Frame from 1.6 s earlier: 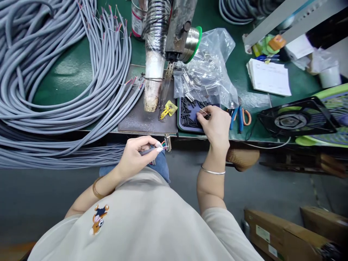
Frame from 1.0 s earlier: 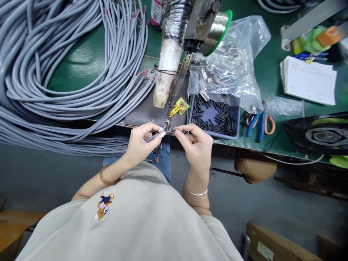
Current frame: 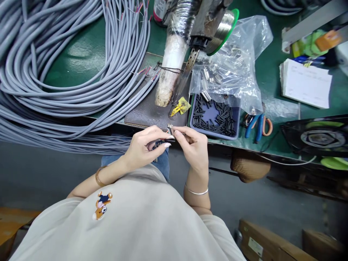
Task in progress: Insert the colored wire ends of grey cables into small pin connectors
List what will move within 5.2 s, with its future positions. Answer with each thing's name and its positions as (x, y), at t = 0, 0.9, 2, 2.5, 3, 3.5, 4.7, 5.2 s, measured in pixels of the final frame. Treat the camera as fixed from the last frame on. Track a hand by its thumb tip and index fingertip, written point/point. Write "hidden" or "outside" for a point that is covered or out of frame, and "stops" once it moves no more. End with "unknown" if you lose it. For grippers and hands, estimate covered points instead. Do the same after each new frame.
grey cable with pin connector: (163, 141) (161, 137) (161, 123) (164, 116) (165, 115) (164, 120) (163, 118) (164, 116)
thin solder wire: hidden hidden hidden (185, 90) (185, 90) (190, 103) (187, 100) (186, 98)
left hand: (168, 143)/(172, 139) (165, 140)/(164, 143) (166, 126)/(159, 128) (168, 120)/(161, 122) stops
right hand: (174, 131)/(168, 130) (169, 132)/(165, 126) (172, 127)/(173, 130) (173, 124)/(174, 127) (173, 122)/(173, 126) (192, 127)/(196, 120) (173, 124)/(173, 128) (172, 123)/(172, 125)

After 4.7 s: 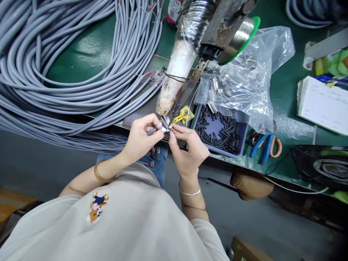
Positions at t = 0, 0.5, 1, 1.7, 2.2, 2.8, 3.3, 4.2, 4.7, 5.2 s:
grey cable with pin connector: (160, 128) (161, 127) (161, 130) (153, 137) (151, 146) (128, 160) hidden hidden hidden hidden
grey cable with colored wire ends: (142, 78) (142, 78) (142, 78) (142, 78) (142, 78) (133, 82) (161, 159) (156, 139) (156, 141) (156, 145)
thin solder wire: (189, 110) (189, 108) (189, 112) (197, 136) (186, 140) (195, 149) (204, 140) (186, 126) stops
left hand: (166, 132)/(158, 132) (167, 131)/(159, 132) (164, 134)/(162, 135) (158, 137)/(155, 140) (158, 147)/(157, 150) (136, 90)/(135, 95) (157, 167)/(157, 168) (162, 145)/(158, 143) (165, 146)/(160, 148) (162, 152)/(158, 150)
right hand: (171, 134)/(171, 138) (170, 133)/(170, 136) (171, 135)/(170, 139) (197, 166)/(195, 173) (185, 157)/(184, 150) (206, 181)/(200, 165) (212, 166)/(202, 157) (162, 141)/(159, 141) (163, 141)/(160, 141) (168, 142)/(169, 145)

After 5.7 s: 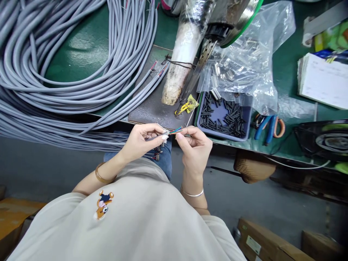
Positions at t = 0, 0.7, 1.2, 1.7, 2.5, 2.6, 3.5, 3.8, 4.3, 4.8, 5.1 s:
left hand: (168, 139)/(167, 138) (167, 137)/(169, 137) (167, 138)/(169, 137) (166, 138)/(169, 138) (167, 137)/(173, 137) (167, 137)/(173, 136) (167, 134)/(165, 131) (169, 135)/(165, 134) (170, 138)/(165, 137) stops
right hand: (175, 133)/(176, 135) (175, 132)/(174, 134) (174, 135)/(175, 138) (175, 133)/(174, 134) (175, 133)/(175, 136) (175, 133)/(176, 135) (170, 131)/(170, 133) (170, 131)/(169, 133) (172, 135)/(171, 137) (169, 134)/(168, 138) (170, 133)/(171, 140)

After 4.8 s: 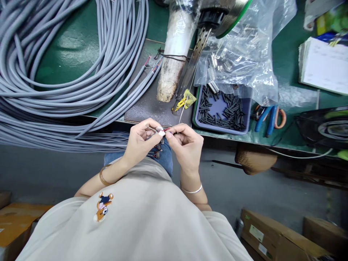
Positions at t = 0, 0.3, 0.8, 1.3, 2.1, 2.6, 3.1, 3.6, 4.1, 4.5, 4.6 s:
grey cable with colored wire ends: (161, 131) (162, 133) (161, 134) (144, 135) (135, 141) (155, 131) (156, 128) (153, 123) (160, 131) (142, 133) (127, 134)
thin solder wire: (182, 113) (183, 114) (185, 115) (200, 125) (171, 137) (172, 132) (165, 134) (184, 123) (183, 116) (200, 124) (200, 126)
left hand: (166, 134)/(161, 135) (167, 134)/(164, 136) (167, 137)/(161, 139) (149, 138)/(142, 139) (137, 143)/(131, 143) (161, 129)/(152, 133) (161, 126)/(155, 130) (160, 122)/(153, 126) (167, 132)/(160, 135) (149, 133)/(140, 135) (126, 133)/(125, 134)
right hand: (167, 132)/(166, 136) (168, 131)/(169, 138) (164, 134)/(165, 142) (218, 144)/(207, 137) (176, 142)/(178, 143) (176, 136)/(180, 140) (170, 139)/(172, 141) (165, 141)/(162, 142) (167, 134)/(167, 135) (221, 137)/(213, 140) (223, 139)/(221, 136)

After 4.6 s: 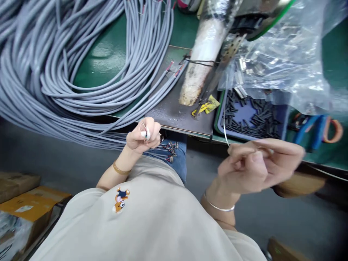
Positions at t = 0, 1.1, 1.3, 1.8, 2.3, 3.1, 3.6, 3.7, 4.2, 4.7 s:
grey cable with colored wire ends: (146, 134) (197, 154) (178, 131) (177, 132) (185, 141) (179, 129) (180, 127) (182, 126) (184, 123) (185, 120)
small metal pin connector: (241, 91) (241, 91) (243, 87) (269, 111) (203, 147) (189, 133) (205, 124) (199, 125) (199, 120) (201, 116)
thin solder wire: (225, 132) hidden hidden hidden (229, 109) (215, 117) (227, 111) (228, 110) (237, 109) (238, 107)
left hand: (148, 133)/(143, 135) (204, 154)/(195, 153) (187, 132)/(175, 134) (186, 133)/(175, 134) (192, 144)/(187, 143) (187, 131)/(178, 133) (187, 128)/(178, 130) (189, 127)/(179, 130) (192, 123)/(182, 127) (192, 121)/(184, 125)
right hand: (252, 147)/(250, 144) (269, 101)/(269, 102) (240, 92)/(243, 95) (256, 113)/(269, 118) (198, 137)/(204, 139) (187, 141)/(188, 144) (203, 135)/(205, 135) (200, 135)/(200, 136) (199, 134)/(201, 140) (199, 132)/(201, 137)

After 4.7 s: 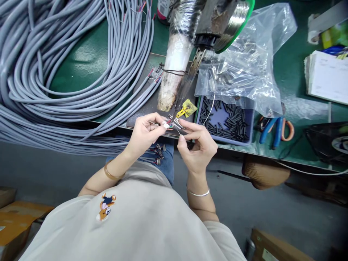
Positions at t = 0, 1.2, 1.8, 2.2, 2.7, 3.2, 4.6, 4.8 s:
right hand: (179, 136)/(180, 141) (178, 135)/(179, 139) (178, 135)/(178, 139) (179, 135)/(179, 140) (177, 133)/(177, 138) (177, 133)/(178, 137) (176, 131)/(176, 134) (175, 131)/(175, 133)

